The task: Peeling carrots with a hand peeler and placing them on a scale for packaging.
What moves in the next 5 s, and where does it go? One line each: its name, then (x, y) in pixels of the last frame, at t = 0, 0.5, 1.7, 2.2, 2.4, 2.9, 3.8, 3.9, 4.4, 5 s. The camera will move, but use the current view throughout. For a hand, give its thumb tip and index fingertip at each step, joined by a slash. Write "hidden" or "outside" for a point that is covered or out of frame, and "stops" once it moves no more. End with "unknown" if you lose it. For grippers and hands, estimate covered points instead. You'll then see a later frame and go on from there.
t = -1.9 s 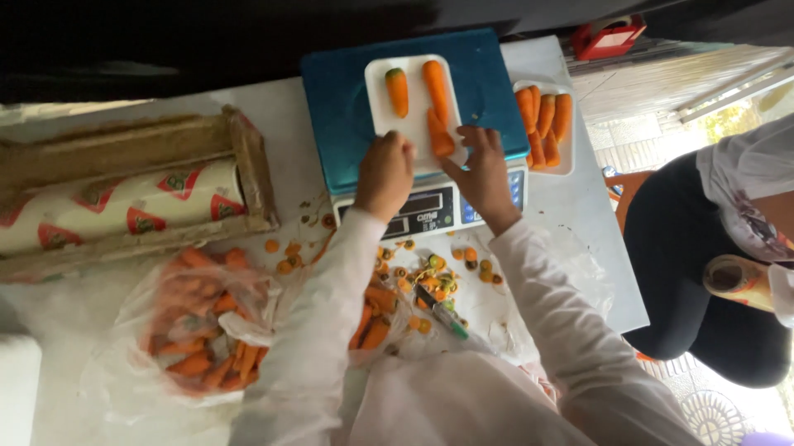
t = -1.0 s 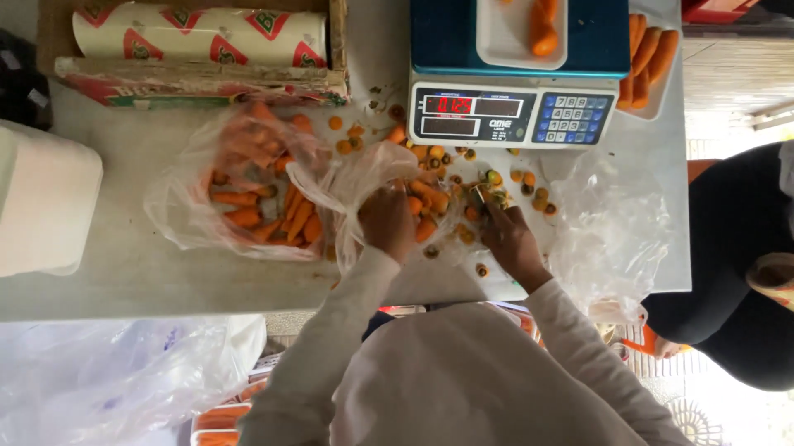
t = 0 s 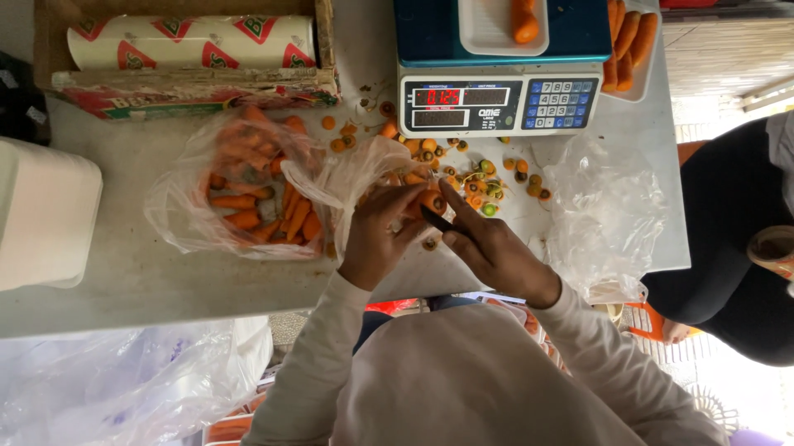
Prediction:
knife with clear and green handle: (449, 228) (449, 221) (489, 247) (484, 237) (496, 227) (532, 201) (526, 209) (525, 213) (500, 250) (486, 231)
small carrot: (424, 202) (424, 195) (401, 165) (422, 168) (435, 163) (493, 60) (505, 15) stops
left hand: (431, 219)/(429, 178) (432, 216)/(429, 174) (388, 168)/(389, 157) (410, 168)/(408, 163) (426, 162)/(423, 159) (478, 54)/(469, 66) (506, 5)/(488, 18) (505, 16)/(490, 24) (436, 161)/(430, 167) (442, 197)/(434, 180)
right hand: (450, 236)/(442, 185) (446, 230)/(439, 177) (480, 203)/(478, 167) (475, 183)/(458, 146) (488, 172)/(470, 141) (542, 158)/(525, 141) (530, 169)/(513, 154) (527, 174)/(508, 158) (490, 201)/(489, 181) (475, 214)/(463, 179)

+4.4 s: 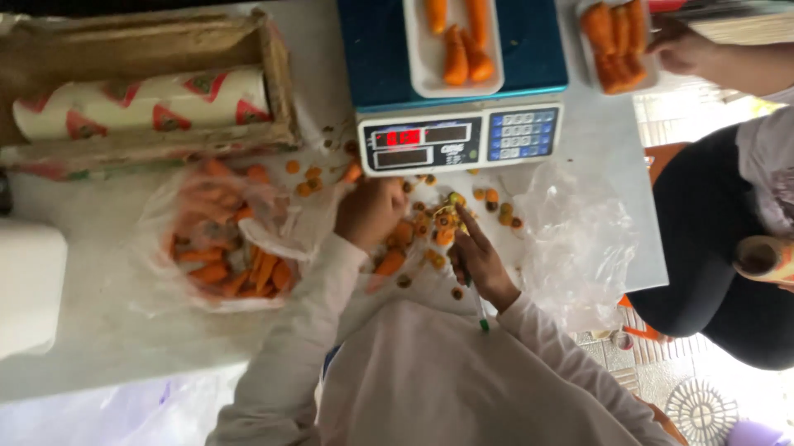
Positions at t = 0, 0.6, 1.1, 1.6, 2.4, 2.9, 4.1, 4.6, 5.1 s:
knife with clear and green handle: (471, 282) (449, 275) (420, 270) (429, 263) (446, 265) (448, 255) (457, 263) stops
small carrot: hidden (393, 230) (403, 241) (404, 245) (395, 216) (398, 217) (429, 214) (419, 72) (430, 63)
left hand: (401, 197)/(397, 203) (408, 236)/(398, 219) (406, 255)/(406, 235) (412, 250)/(409, 235) (395, 205)/(403, 206) (402, 207)/(403, 206) (427, 217)/(421, 197) (429, 83)/(415, 93) (437, 66)/(422, 58)
right hand: (460, 233)/(459, 210) (439, 255)/(427, 217) (423, 270)/(413, 221) (423, 264)/(408, 222) (445, 254)/(445, 207) (439, 241)/(427, 205) (437, 234)/(434, 227) (452, 202)/(433, 213) (457, 210)/(436, 220)

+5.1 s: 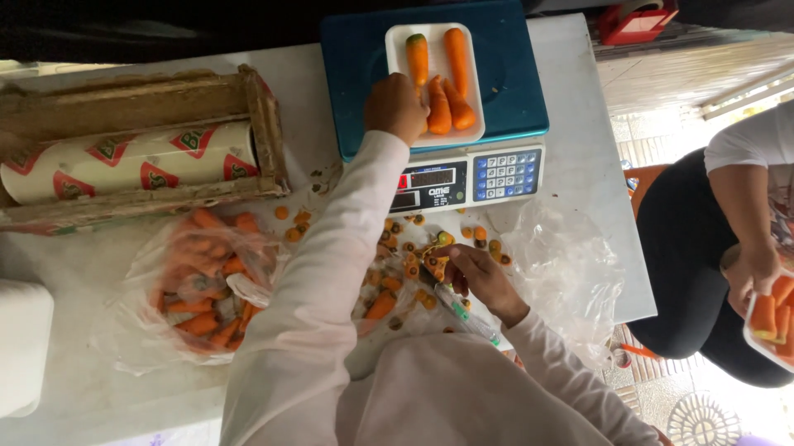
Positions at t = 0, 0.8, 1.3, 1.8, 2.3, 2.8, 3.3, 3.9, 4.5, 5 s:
knife with clear and green handle: (454, 305) (443, 280) (455, 321) (403, 339) (420, 322) (448, 328) (435, 315) (444, 309) (448, 314) (448, 304)
small carrot: (378, 308) (384, 301) (385, 285) (377, 320) (382, 317) (355, 286) (373, 281) (387, 271) (402, 259) (416, 257)
left hand: (427, 107)/(412, 99) (370, 296)/(373, 287) (389, 294)/(373, 266) (395, 322)/(384, 289) (404, 319)/(385, 284) (372, 284)/(357, 255) (377, 277)/(363, 262) (393, 269)/(378, 255) (397, 257)/(385, 250) (422, 264)/(399, 248)
right hand: (451, 249)/(430, 257) (451, 295)/(453, 274) (449, 301)/(430, 271) (413, 348)/(395, 292) (413, 332)/(398, 290) (436, 287)/(417, 313) (434, 286)/(412, 255) (444, 280)/(424, 247) (439, 261)/(421, 276) (436, 261)/(423, 256)

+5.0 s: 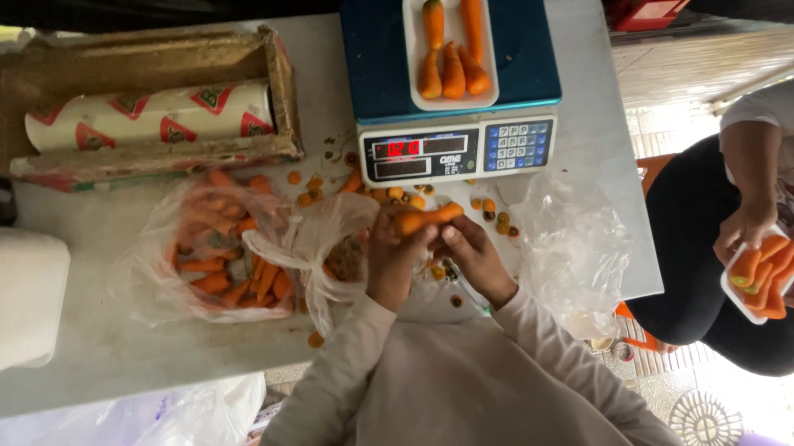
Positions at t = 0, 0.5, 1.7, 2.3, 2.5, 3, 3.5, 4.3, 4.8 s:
small carrot: (428, 218) (439, 176) (450, 24) (452, 22) (453, 22) stops
left hand: (435, 224)/(411, 210) (441, 181)/(418, 172) (453, 8)/(447, 4) (444, 7)/(454, 8) (447, 7)/(455, 8) outside (287, 141)/(306, 148) (308, 171)/(324, 174) (413, 101)/(411, 90)
right hand: (446, 227)/(433, 225) (460, 221)/(455, 240) (482, 115)/(491, 96) (476, 104)/(488, 102) (468, 92)/(481, 90) (501, 111)/(512, 113) (482, 210)/(479, 205) (478, 208)/(473, 192) (488, 100)/(487, 87)

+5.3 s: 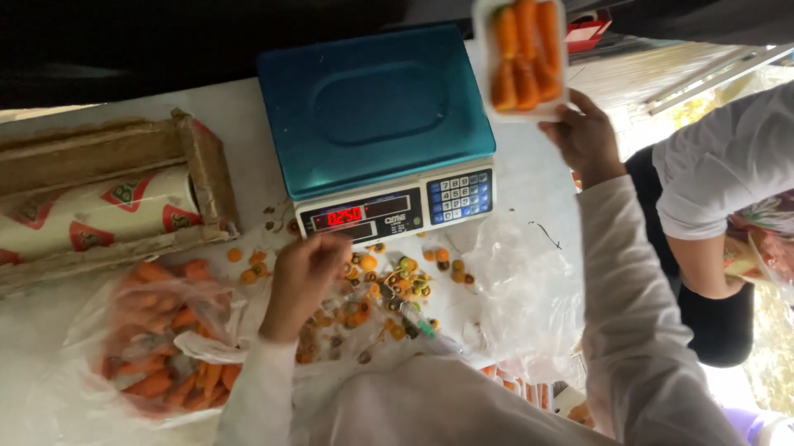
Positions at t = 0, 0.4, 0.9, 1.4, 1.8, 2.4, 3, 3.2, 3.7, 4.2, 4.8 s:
white foam tray: (522, 56) (506, 118) (517, 159) stops
white foam tray: hidden hidden outside outside (332, 144) (406, 143) stops
thin translucent plastic bag: (341, 325) (341, 325) (341, 325) (341, 325) (341, 325) (341, 325) (260, 414) outside (277, 388) (314, 425) outside
left hand: (352, 252)/(348, 250) (333, 347)/(335, 361) outside outside (180, 358)/(178, 347) (211, 313)/(140, 268) (299, 308)/(281, 274) (277, 334)/(267, 303) (307, 350)/(289, 322) (330, 330)/(327, 329) (301, 241)/(293, 237)
right hand: (538, 124)/(550, 97) (529, 160)/(530, 139) unknown

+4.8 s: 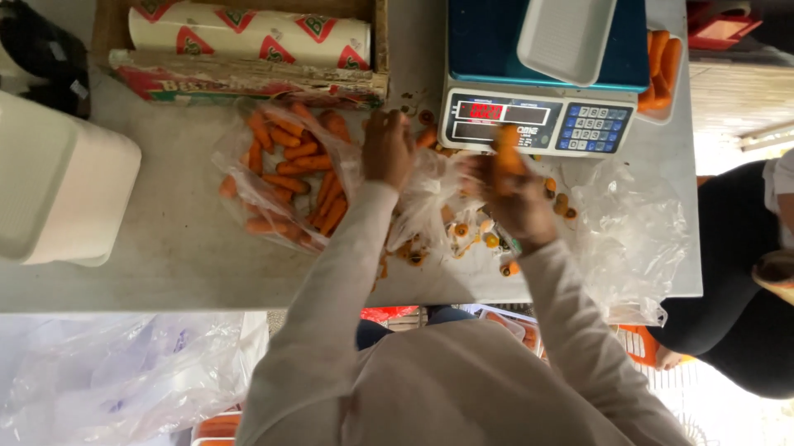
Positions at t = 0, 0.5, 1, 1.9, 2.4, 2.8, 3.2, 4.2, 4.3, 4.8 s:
knife with clear and green handle: (519, 249) (519, 249) (521, 234) (492, 192) (513, 217) (486, 224) (488, 220) (501, 252) (500, 254) (480, 232)
thick tapered carrot: (507, 156) (435, 174) (433, 190) (449, 163) (459, 183) (452, 186) (450, 189) (431, 176) (427, 172) (428, 180)
slender carrot: (422, 140) (395, 134) (433, 167) (404, 198) (389, 213) hidden hidden hidden hidden hidden
left hand: (408, 134)/(403, 127) (398, 135)/(402, 127) (418, 176)/(443, 185) (434, 170)/(423, 161) (481, 200)/(473, 165) (460, 206)/(463, 171) (456, 206)/(458, 172) (424, 161)/(431, 152) (419, 158)/(425, 151) (421, 174)/(414, 167)
right hand: (499, 186)/(488, 146) (442, 198)/(447, 170) (510, 242)/(515, 216) (466, 185)/(472, 193) (499, 214)/(497, 167) (475, 225)/(476, 171) (472, 221)/(467, 175) (480, 204)/(472, 190) (485, 206)/(476, 187) (487, 194)/(466, 166)

